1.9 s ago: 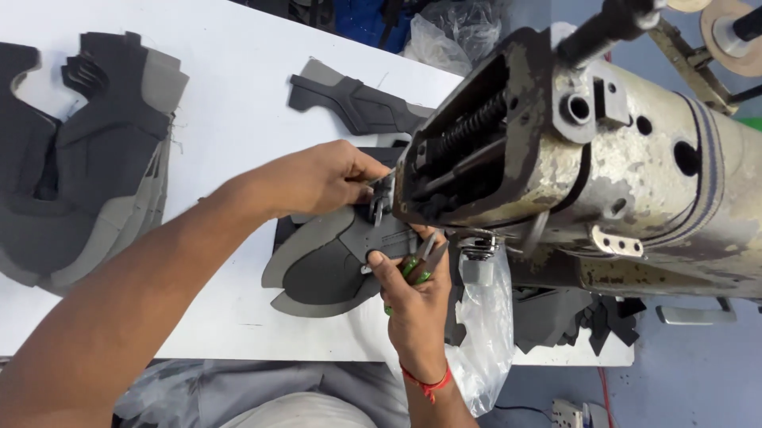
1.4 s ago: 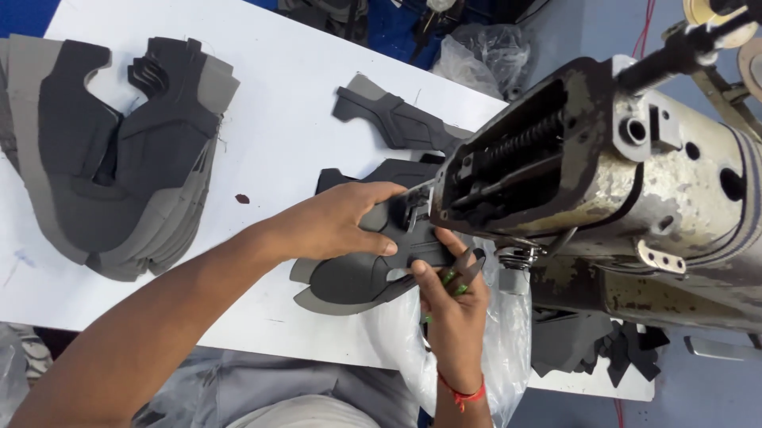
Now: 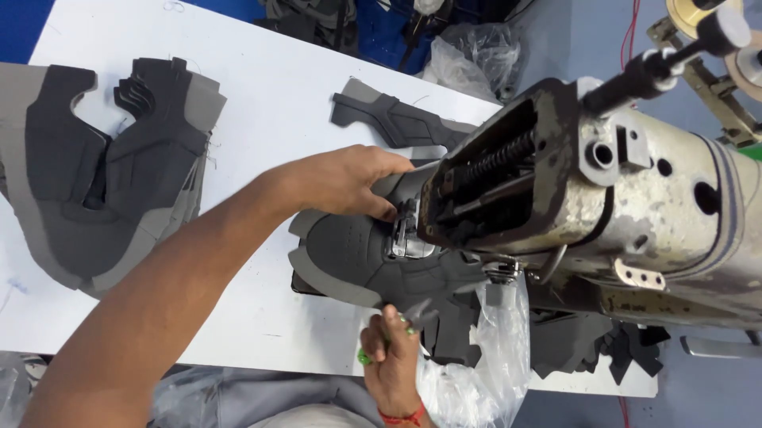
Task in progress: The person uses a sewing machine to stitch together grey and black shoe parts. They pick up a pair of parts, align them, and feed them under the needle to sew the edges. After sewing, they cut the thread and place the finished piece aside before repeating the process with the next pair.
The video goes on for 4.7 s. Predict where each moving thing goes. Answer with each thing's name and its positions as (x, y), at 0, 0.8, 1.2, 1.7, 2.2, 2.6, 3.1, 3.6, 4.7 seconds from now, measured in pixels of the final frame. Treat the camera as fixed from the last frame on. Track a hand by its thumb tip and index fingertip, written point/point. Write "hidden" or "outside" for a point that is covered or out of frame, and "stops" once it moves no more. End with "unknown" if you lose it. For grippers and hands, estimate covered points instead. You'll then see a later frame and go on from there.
green-handled thread snips: (405, 323) hidden hidden (464, 316) (454, 342) (447, 361) (439, 383) hidden (281, 364)
grey and black shoe upper: (411, 137) (411, 137) (411, 137) (411, 137) (411, 137) (411, 137) (340, 142) (335, 54) (235, 263)
grey and black shoe upper: (375, 250) (414, 263) (411, 265) (409, 264) (425, 260) (413, 263) (396, 296) stops
left hand: (393, 221)/(415, 188) (392, 246)/(376, 212) (392, 245)/(371, 206) (392, 240)/(370, 200) (400, 247)/(377, 203) (346, 250)/(332, 248) (332, 195)/(332, 148) (311, 79)/(311, 72) (215, 328)/(183, 309)
right hand: (390, 309)/(391, 332) (455, 277)/(470, 293) (458, 278)/(466, 297) (479, 282)/(458, 295) (425, 313)/(414, 324) (430, 302)/(418, 310) (437, 373)/(427, 354) (400, 391)/(378, 367) (229, 341)/(277, 336)

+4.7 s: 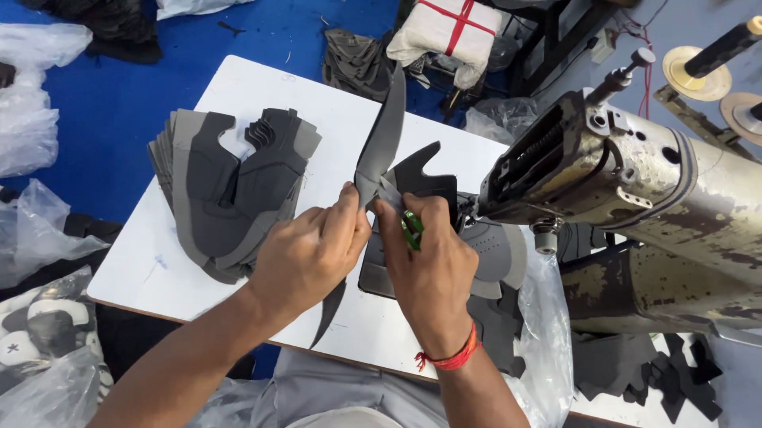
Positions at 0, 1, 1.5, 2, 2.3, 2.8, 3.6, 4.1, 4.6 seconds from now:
green-handled thread snips: (408, 224) (451, 336) (507, 277) (506, 267) (508, 256) (539, 333) (526, 323) (569, 365) (571, 381)
grey and black shoe upper: (367, 184) (385, 103) hidden hidden hidden hidden hidden hidden hidden
grey and black shoe upper: (470, 238) (470, 238) (443, 214) (435, 207) (430, 194) (435, 192) (421, 203) stops
grey and black shoe upper: (232, 212) (232, 212) (232, 212) (232, 212) (232, 212) (232, 212) (229, 212) (219, 218) (289, 309)
black shoe side panel: hidden hidden hidden hidden hidden hidden hidden (520, 336) (578, 353)
left hand: (360, 213)/(351, 190) (396, 198)/(356, 232) (434, 226)/(434, 239) (431, 218)/(433, 236) (439, 202)/(441, 222) (431, 202)/(430, 232) (199, 191)/(176, 189) (204, 192)/(139, 168) (250, 295)/(257, 273)
right hand: (378, 207)/(409, 202) (430, 325)/(432, 302) (483, 263)/(488, 246) (479, 253)/(489, 238) (488, 239)/(484, 245) (519, 318)/(519, 312) (508, 304)/(522, 306) (553, 355)/(562, 329) (567, 356)/(562, 340)

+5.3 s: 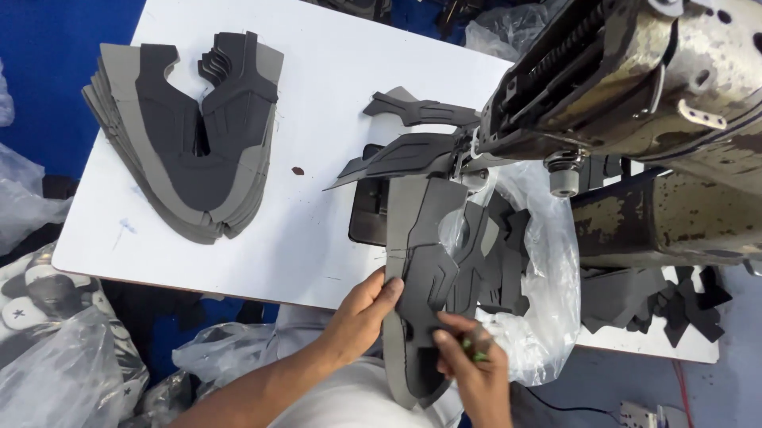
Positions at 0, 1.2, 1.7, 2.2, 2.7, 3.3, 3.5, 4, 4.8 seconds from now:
green-handled thread snips: (475, 346) (473, 331) (465, 331) (462, 330) (520, 323) (525, 336) (526, 336) (520, 325) (490, 339)
grey and black shoe upper: (431, 297) (424, 299) (422, 306) (420, 304) (427, 319) (440, 324) (440, 324) (428, 314) (442, 302)
black shoe side panel: (429, 283) (411, 282) (400, 280) (402, 281) (391, 276) (401, 267) (401, 268) (403, 269) (433, 285)
left hand: (400, 284)/(395, 299) (406, 311)/(407, 282) (397, 306)/(395, 284) (400, 311)/(402, 292) (408, 312)/(409, 306) (417, 300)/(412, 289) (417, 299)/(413, 290) (418, 302)/(417, 291) (434, 313)/(429, 289)
right hand: (447, 336)/(448, 320) (444, 319)/(439, 310) (443, 328)/(433, 302) (426, 327)/(434, 306) (492, 309)/(502, 296) (485, 319)/(498, 298) (487, 319)/(499, 298) (496, 303)/(517, 300) (446, 332)/(454, 315)

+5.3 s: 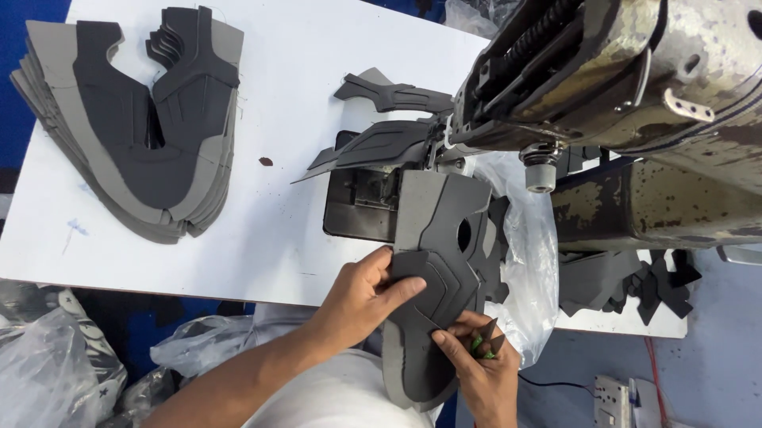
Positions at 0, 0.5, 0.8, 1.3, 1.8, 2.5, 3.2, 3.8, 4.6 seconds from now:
green-handled thread snips: (485, 341) (486, 341) (480, 331) (485, 312) (501, 259) (508, 223) (495, 200) (478, 199) (485, 222)
grey and black shoe upper: (435, 303) (437, 294) (435, 283) (434, 258) (447, 217) (452, 198) (438, 187) (409, 177) (417, 170)
black shoe side panel: (433, 289) (434, 284) (431, 276) (434, 246) (446, 204) (445, 182) (453, 178) (452, 170) (457, 196)
left hand: (421, 284)/(400, 286) (413, 253)/(398, 253) (414, 240)/(404, 236) (423, 212)/(409, 207) (430, 169)/(416, 167) (422, 200)/(414, 173) (432, 144)/(439, 129) (431, 174)/(430, 123) (431, 160)/(447, 115)
right hand: (441, 336)/(455, 317) (442, 333)/(467, 302) (437, 330)/(468, 290) (439, 304)/(481, 255) (454, 257)/(491, 209) (460, 223)/(483, 190) (451, 197)/(468, 202) (439, 186)/(451, 189) (456, 202)/(459, 193)

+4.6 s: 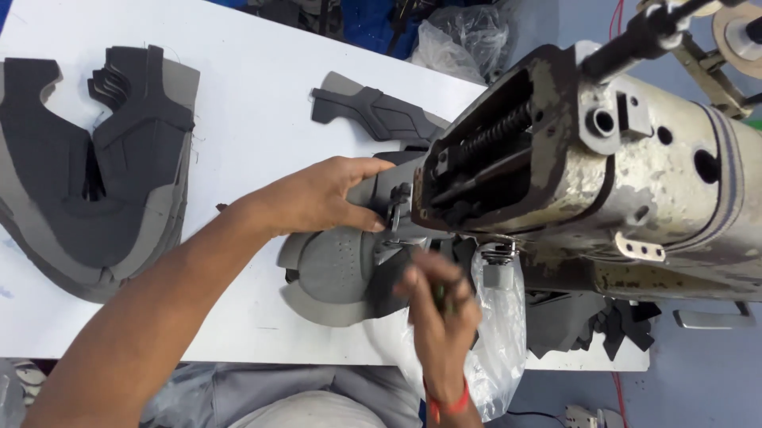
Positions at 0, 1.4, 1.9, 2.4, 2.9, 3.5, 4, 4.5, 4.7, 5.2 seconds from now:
green-handled thread snips: (442, 294) (475, 296) (480, 293) (474, 287) (469, 318) (256, 314) (275, 325) (455, 357) (472, 310) (449, 301)
grey and black shoe upper: (402, 131) (402, 131) (402, 131) (402, 131) (143, 138) (35, 357) outside (292, 64) hidden hidden
grey and black shoe upper: (363, 256) (404, 242) (401, 238) (404, 241) (374, 257) (374, 257) (374, 257) (374, 257) (361, 252) (364, 232)
left hand: (383, 234)/(404, 178) (386, 226)/(378, 179) (383, 217)/(365, 177) (303, 151)/(267, 104) (155, 118)/(150, 55) (124, 319)/(82, 268) (72, 305)/(12, 278) (344, 323)/(330, 321) (362, 251)/(373, 284) (356, 227)/(361, 233)
right hand: (412, 271)/(416, 259) (436, 274)/(455, 263) (439, 273)/(461, 266) (436, 269)/(464, 232) (467, 332)/(482, 302) (212, 313)/(261, 286) (241, 322)/(270, 305) (422, 330)/(450, 307) (440, 288)/(472, 251) (418, 282)/(435, 251)

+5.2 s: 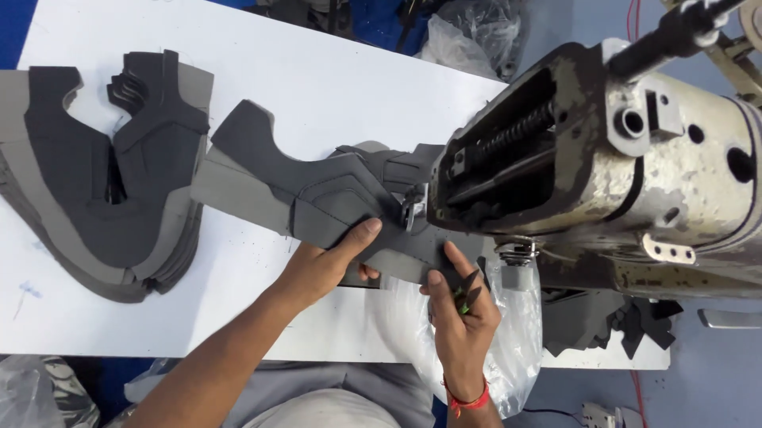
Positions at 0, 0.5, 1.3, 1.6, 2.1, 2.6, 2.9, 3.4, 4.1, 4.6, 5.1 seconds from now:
green-handled thread snips: (466, 295) (493, 305) (455, 289) (478, 284) (458, 278) (547, 337) (520, 339) (597, 401) (425, 399) (411, 409) (409, 405)
grey and black shoe upper: (381, 226) (380, 190) (370, 196) stops
grey and black shoe upper: (117, 212) (117, 212) (117, 212) (117, 212) (117, 212) (97, 235) (75, 282) (360, 399) (389, 356) stops
black shoe side panel: hidden hidden hidden hidden hidden (493, 312) (490, 300) (603, 331) (383, 337) (364, 346) (367, 344)
left hand: (373, 222)/(377, 228) (387, 190)/(389, 198) (282, 279)/(285, 288) (70, 263)/(72, 271) (70, 207)/(46, 206) (97, 212)/outside (29, 213)/(19, 199) (314, 383)/(322, 352) (344, 358)/(344, 371) (362, 391)/(357, 364) (362, 393)/(357, 356)
right hand: (434, 277)/(451, 246) (479, 287)/(464, 282) (448, 292)/(462, 266) (458, 277)/(476, 278) (450, 282)/(462, 271) (534, 311)/(538, 299) (519, 319)/(517, 305) (586, 376)/(590, 367) (392, 391)/(391, 369) (379, 398)/(378, 374) (376, 396)/(379, 372)

